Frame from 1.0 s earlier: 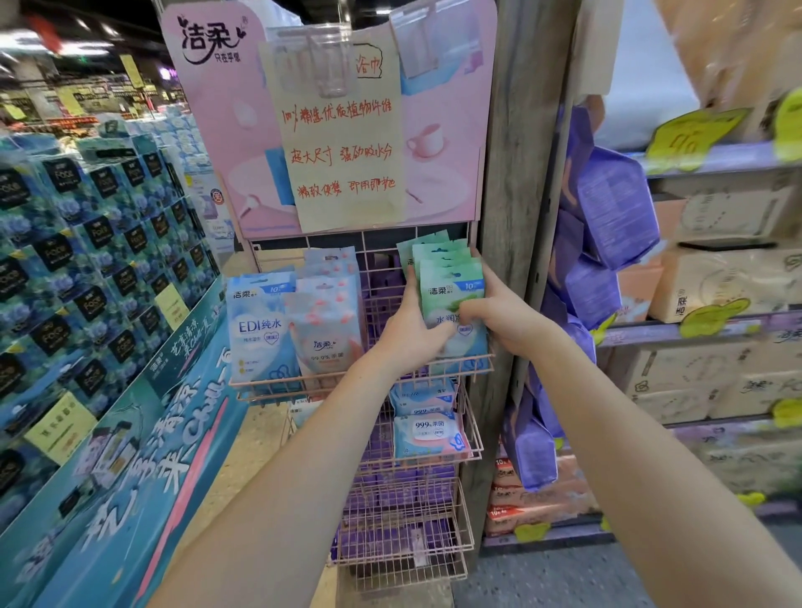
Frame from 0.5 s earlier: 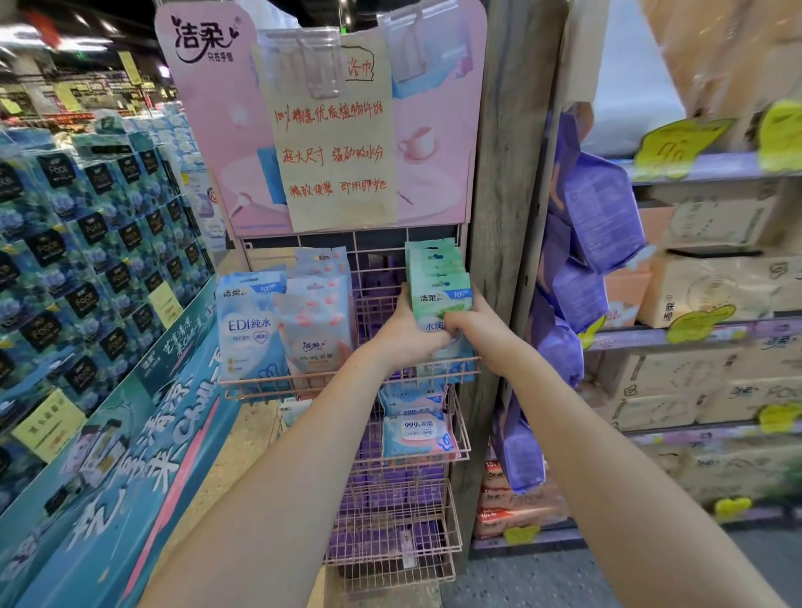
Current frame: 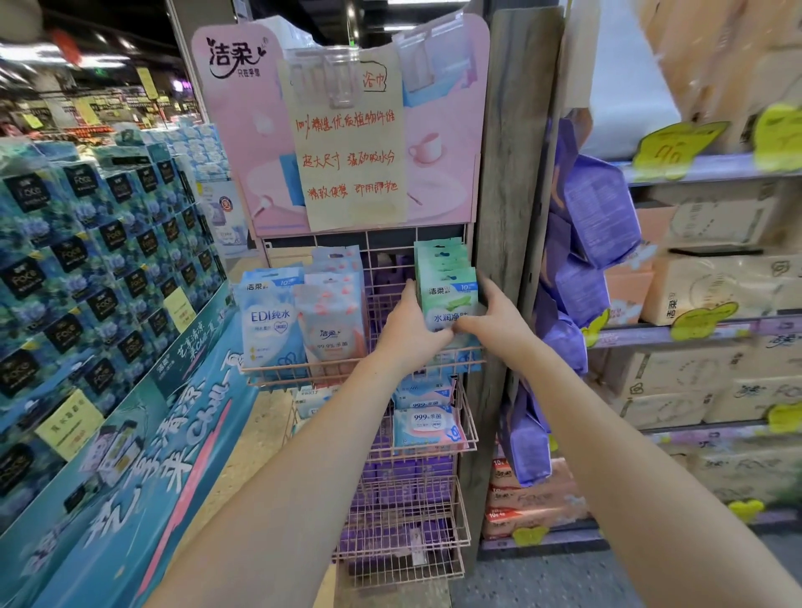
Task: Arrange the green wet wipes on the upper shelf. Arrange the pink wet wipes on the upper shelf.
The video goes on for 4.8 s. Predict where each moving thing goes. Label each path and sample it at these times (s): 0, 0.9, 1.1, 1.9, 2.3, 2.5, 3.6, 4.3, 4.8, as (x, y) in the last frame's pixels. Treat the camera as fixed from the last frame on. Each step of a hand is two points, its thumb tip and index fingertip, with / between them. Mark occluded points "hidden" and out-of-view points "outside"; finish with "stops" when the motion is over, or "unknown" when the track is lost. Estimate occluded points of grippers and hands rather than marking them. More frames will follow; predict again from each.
stack of pink wet wipe packs: (332, 313) (334, 310) (335, 308) (337, 310) (349, 289) (361, 279) (375, 296) (374, 300) (369, 301)
left hand: (454, 328)/(422, 284) (318, 323)/(302, 302) (321, 319)/(304, 294) (323, 325)/(313, 306) (333, 296)/(298, 268) (347, 295)/(305, 258) (373, 325)/(354, 288) (377, 341)/(359, 286) (385, 330)/(341, 294)
right hand: (455, 330)/(461, 279) (335, 329)/(354, 299) (336, 332)/(359, 292) (326, 352)/(337, 306) (332, 324)/(357, 277) (344, 315)/(372, 260) (373, 343)/(369, 283) (374, 329)/(370, 291) (378, 327)/(365, 284)

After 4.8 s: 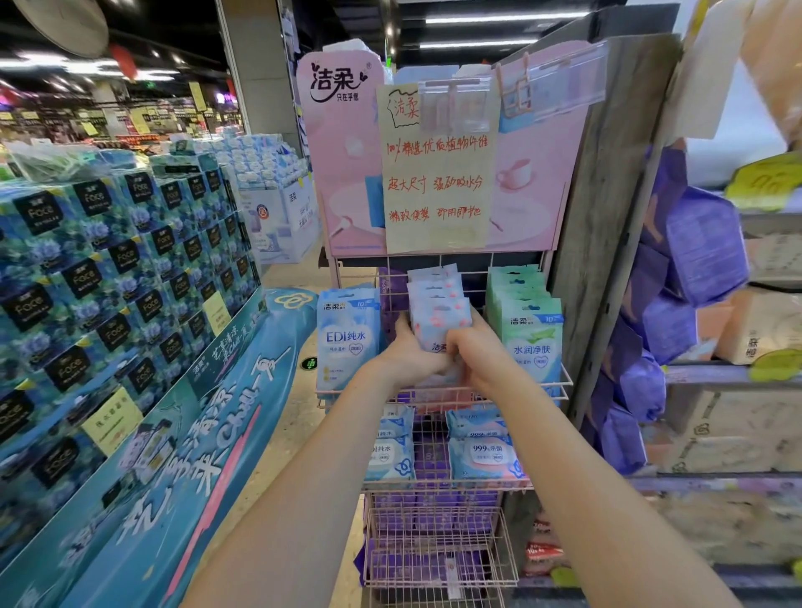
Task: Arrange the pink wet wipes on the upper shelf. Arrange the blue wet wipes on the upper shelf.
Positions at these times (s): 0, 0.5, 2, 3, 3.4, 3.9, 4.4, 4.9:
left hand: (460, 359)/(409, 316) (450, 366)/(427, 312) (343, 351)/(326, 332) (342, 353)/(331, 319) (347, 357)/(344, 326) (358, 371)/(347, 307) (358, 359)/(330, 318) (364, 356)/(326, 309)
right hand: (454, 355)/(437, 309) (449, 349)/(434, 310) (392, 358)/(403, 312) (341, 350)/(365, 330) (342, 357)/(363, 325) (359, 367)/(367, 309) (365, 362)/(359, 322) (368, 365)/(380, 307)

